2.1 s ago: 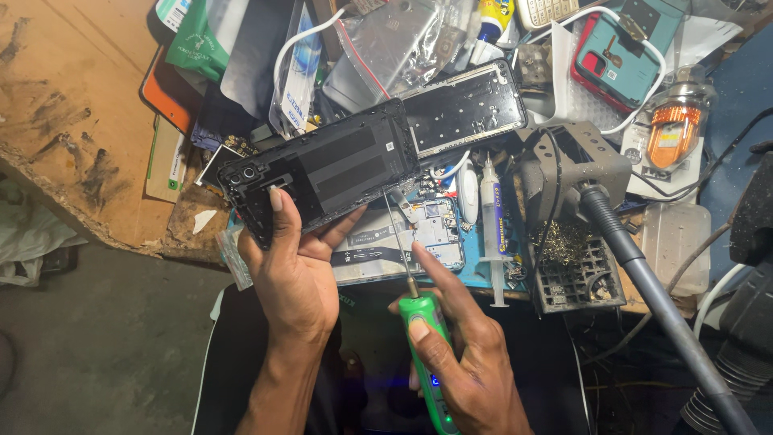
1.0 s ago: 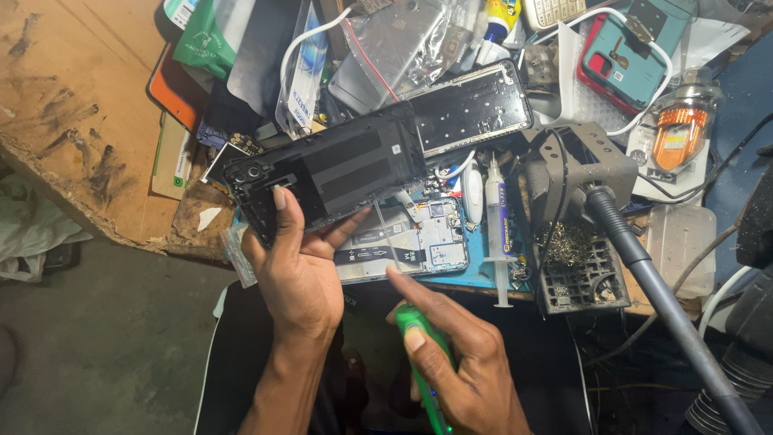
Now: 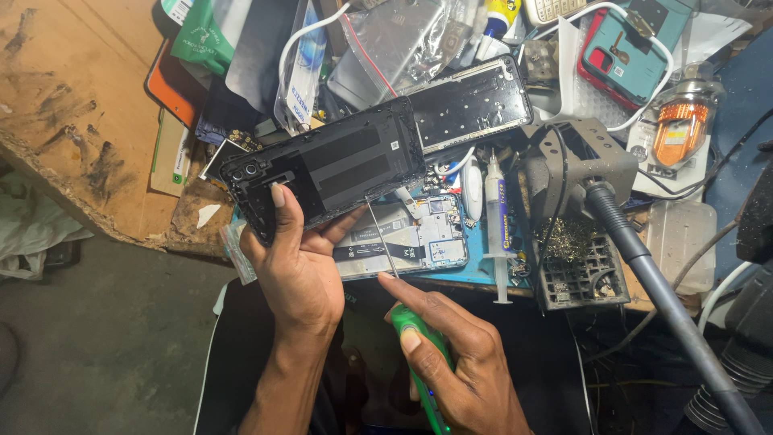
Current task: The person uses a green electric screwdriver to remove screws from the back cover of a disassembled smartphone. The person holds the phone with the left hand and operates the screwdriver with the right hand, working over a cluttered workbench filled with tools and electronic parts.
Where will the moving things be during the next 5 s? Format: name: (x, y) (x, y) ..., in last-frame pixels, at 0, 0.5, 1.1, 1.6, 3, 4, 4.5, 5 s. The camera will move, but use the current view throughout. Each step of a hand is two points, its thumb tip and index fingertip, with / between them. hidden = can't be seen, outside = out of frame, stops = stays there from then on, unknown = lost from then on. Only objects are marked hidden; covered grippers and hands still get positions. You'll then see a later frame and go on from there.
black phone back cover: (324, 169) (323, 168) (324, 166) (327, 166) (324, 172) (325, 166) (361, 177) (426, 220)
green electric screwdriver: (423, 355) (423, 354) (424, 354) (427, 357) (462, 367) (463, 373) (431, 362) (429, 361)
left hand: (278, 191)/(274, 164) (278, 190)/(266, 166) (276, 191)/(264, 169) (280, 191)/(270, 170) (273, 188)/(276, 168) (282, 182)/(269, 165) (341, 190)/(230, 148) (378, 222)/(394, 217)
right hand: (406, 328)/(388, 274) (405, 325)/(388, 279) (409, 331)/(390, 281) (412, 335)/(395, 283) (475, 332)/(421, 293) (451, 361)/(419, 316) (415, 354)/(393, 301) (410, 352)/(393, 297)

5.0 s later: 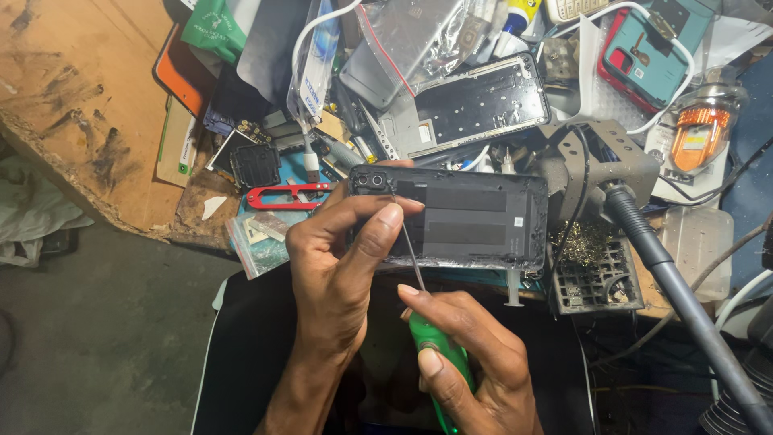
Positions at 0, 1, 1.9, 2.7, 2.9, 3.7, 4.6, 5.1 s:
black phone back cover: (444, 217) (447, 200) (465, 250) (480, 249) (480, 249) (377, 174) (356, 168) (354, 173)
green electric screwdriver: (442, 361) (427, 367) (459, 361) (480, 366) (478, 365) (450, 361) (424, 365) (422, 369)
left hand: (396, 218)/(412, 214) (370, 200)/(390, 194) (387, 200)/(403, 232) (356, 295)/(374, 278) (355, 285)/(400, 260) (313, 178)/(327, 146) (270, 173)/(313, 151) (268, 173)/(315, 153)
right hand: (423, 351)/(406, 295) (407, 357)/(389, 303) (457, 360)/(460, 271) (490, 359)/(501, 275) (489, 358)/(500, 278) (444, 359)/(449, 273) (412, 337)/(403, 276) (409, 344)/(391, 290)

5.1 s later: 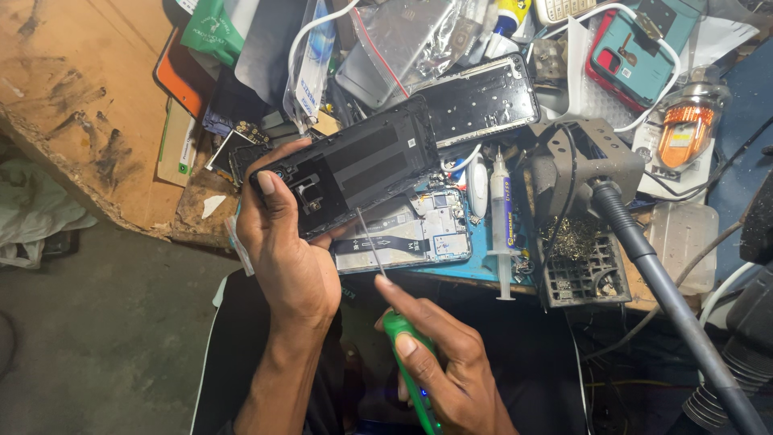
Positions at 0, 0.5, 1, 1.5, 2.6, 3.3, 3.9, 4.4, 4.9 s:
green electric screwdriver: (415, 361) (418, 361) (411, 368) (419, 362) (423, 360) (430, 358) stops
right hand: (402, 337)/(385, 285) (404, 336)/(380, 296) (393, 339)/(366, 303) (403, 333)/(379, 296) (408, 331)/(384, 294) (416, 327)/(396, 287) stops

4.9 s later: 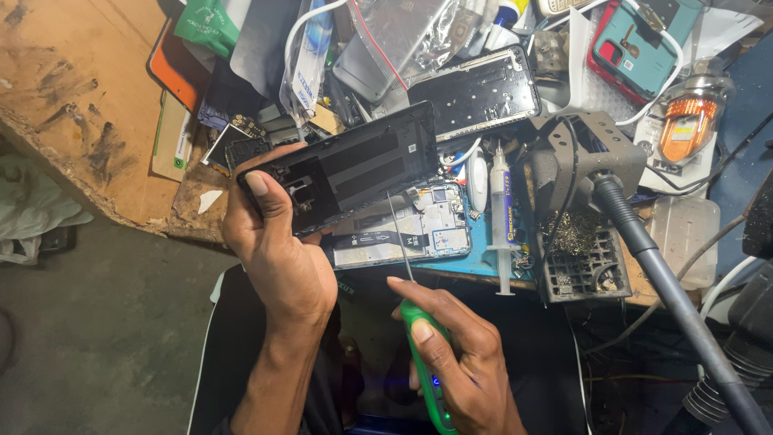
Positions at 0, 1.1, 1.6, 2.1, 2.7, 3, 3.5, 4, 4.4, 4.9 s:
green electric screwdriver: (429, 354) (441, 345) (445, 343) (443, 344) (443, 342) (447, 342) (439, 346) (443, 345) stops
right hand: (416, 324)/(396, 281) (434, 315)/(420, 272) (439, 313)/(423, 270) (435, 315)/(417, 273) (433, 313)/(418, 272) (440, 310)/(422, 266) (429, 316)/(410, 275) (432, 313)/(415, 275) stops

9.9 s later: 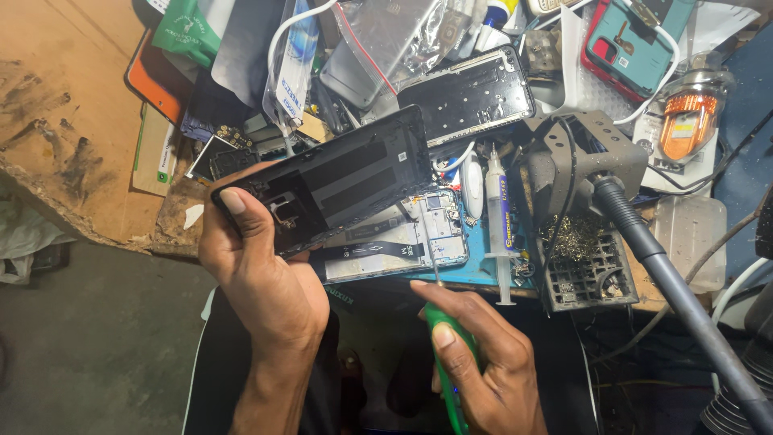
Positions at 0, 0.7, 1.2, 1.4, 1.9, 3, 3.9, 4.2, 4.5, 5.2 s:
green electric screwdriver: (453, 355) (451, 356) (446, 360) (446, 360) (446, 359) (440, 363) (440, 365) (444, 363) (445, 363) (446, 357)
left hand: (225, 189)/(272, 179) (226, 190)/(275, 180) (227, 191)/(276, 181) (228, 190)/(277, 181) (230, 189)/(277, 185) (230, 191)/(277, 185) (234, 195)/(271, 182) (231, 189)/(276, 188) (233, 188)/(279, 184) (236, 187)/(283, 192)
right hand: (440, 323)/(420, 281) (437, 323)/(418, 281) (431, 325)/(412, 289) (434, 326)/(412, 284) (434, 327)/(414, 289) (423, 332)/(405, 293) (422, 331)/(403, 295) (428, 330)/(409, 294) (429, 329)/(410, 293) (433, 325)/(415, 288)

